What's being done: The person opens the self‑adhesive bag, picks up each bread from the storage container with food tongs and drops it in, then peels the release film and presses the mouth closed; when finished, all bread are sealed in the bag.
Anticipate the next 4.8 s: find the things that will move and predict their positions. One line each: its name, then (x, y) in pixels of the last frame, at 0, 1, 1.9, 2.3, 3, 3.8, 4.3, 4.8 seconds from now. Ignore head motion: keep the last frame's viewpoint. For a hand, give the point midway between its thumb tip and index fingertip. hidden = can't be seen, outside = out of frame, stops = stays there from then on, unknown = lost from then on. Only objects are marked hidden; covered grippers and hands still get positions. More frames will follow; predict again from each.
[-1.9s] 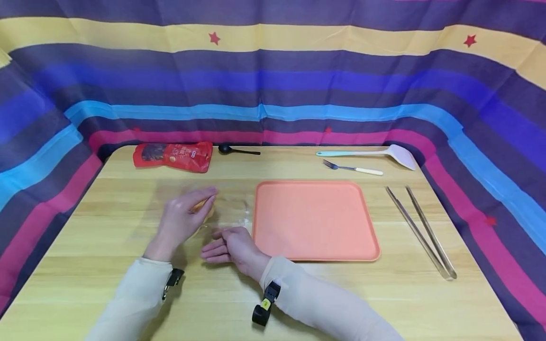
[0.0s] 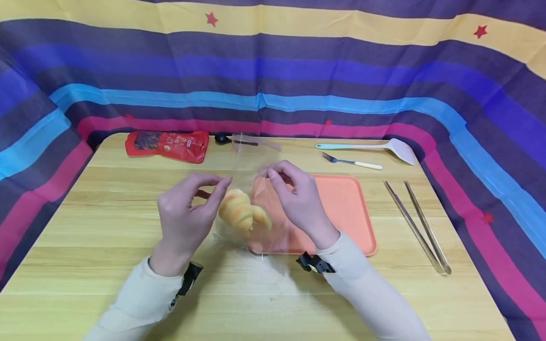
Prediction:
clear plastic bag with bread: (247, 202) (269, 202) (279, 198) (286, 202) (292, 204) (289, 203) (281, 216) (281, 218)
thin pinkish release film strip: (258, 143) (277, 157) (276, 156) (282, 168) (290, 163) (292, 160) (305, 158) (307, 161)
left hand: (223, 182) (231, 180) (238, 186) (241, 183) (250, 181) stops
right hand: (264, 176) (298, 187) (323, 175) (337, 179) (340, 181) (301, 185) (244, 178) (243, 174)

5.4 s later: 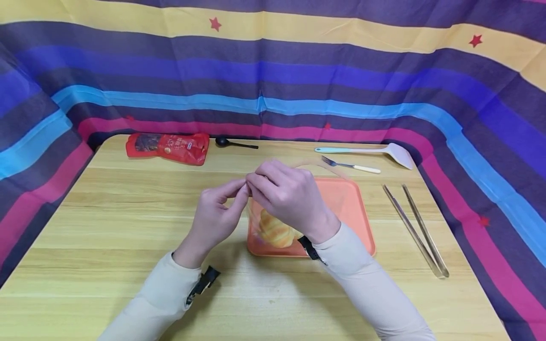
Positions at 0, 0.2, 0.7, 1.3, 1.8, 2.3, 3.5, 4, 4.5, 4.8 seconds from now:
clear plastic bag with bread: (282, 222) (281, 222) (283, 218) (289, 207) stops
thin pinkish release film strip: (307, 164) (307, 164) (309, 165) (293, 157) (306, 159) (322, 158) (384, 152) (420, 147) (419, 186) (410, 215)
left hand: (249, 187) (249, 188) (250, 184) (247, 185) (244, 182) (243, 180) stops
right hand: (245, 181) (251, 180) (264, 169) (299, 153) (330, 145) (368, 139) (456, 137) (486, 141) (444, 156) (419, 181)

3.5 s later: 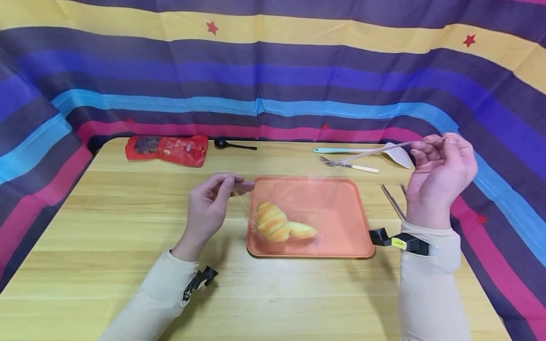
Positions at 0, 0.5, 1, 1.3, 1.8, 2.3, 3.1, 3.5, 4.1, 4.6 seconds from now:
thin pinkish release film strip: (378, 151) (413, 145) (413, 184) (405, 213) (380, 223) (377, 220) (378, 223) (378, 223) hidden hidden
right hand: (451, 135) (480, 139) (439, 154) (416, 179) (378, 188) (372, 187) (375, 163) (351, 168) (327, 186) (334, 186)

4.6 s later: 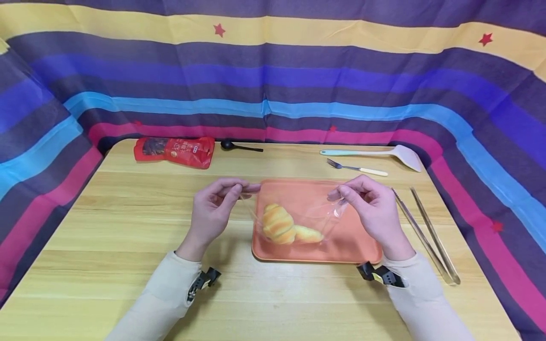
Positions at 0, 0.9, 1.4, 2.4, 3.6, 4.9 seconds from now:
clear plastic bag with bread: (293, 210) (291, 215) (289, 217) (288, 219) (290, 221) (282, 223)
left hand: (242, 187) (236, 186) (231, 186) (226, 193) (236, 197) (245, 197)
right hand: (340, 191) (345, 188) (345, 187) (349, 198) (346, 199) (255, 197)

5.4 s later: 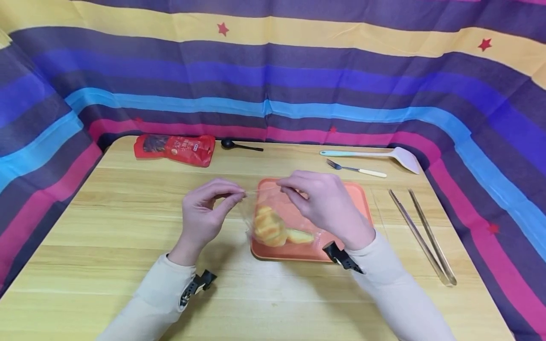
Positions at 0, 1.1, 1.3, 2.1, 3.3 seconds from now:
clear plastic bag with bread: (284, 219) (280, 216) (280, 214) (277, 209) (205, 233)
left hand: (239, 195) (234, 190) (231, 188) (227, 184) (162, 179)
right hand: (277, 188) (325, 194) (328, 196) (327, 186) (243, 191)

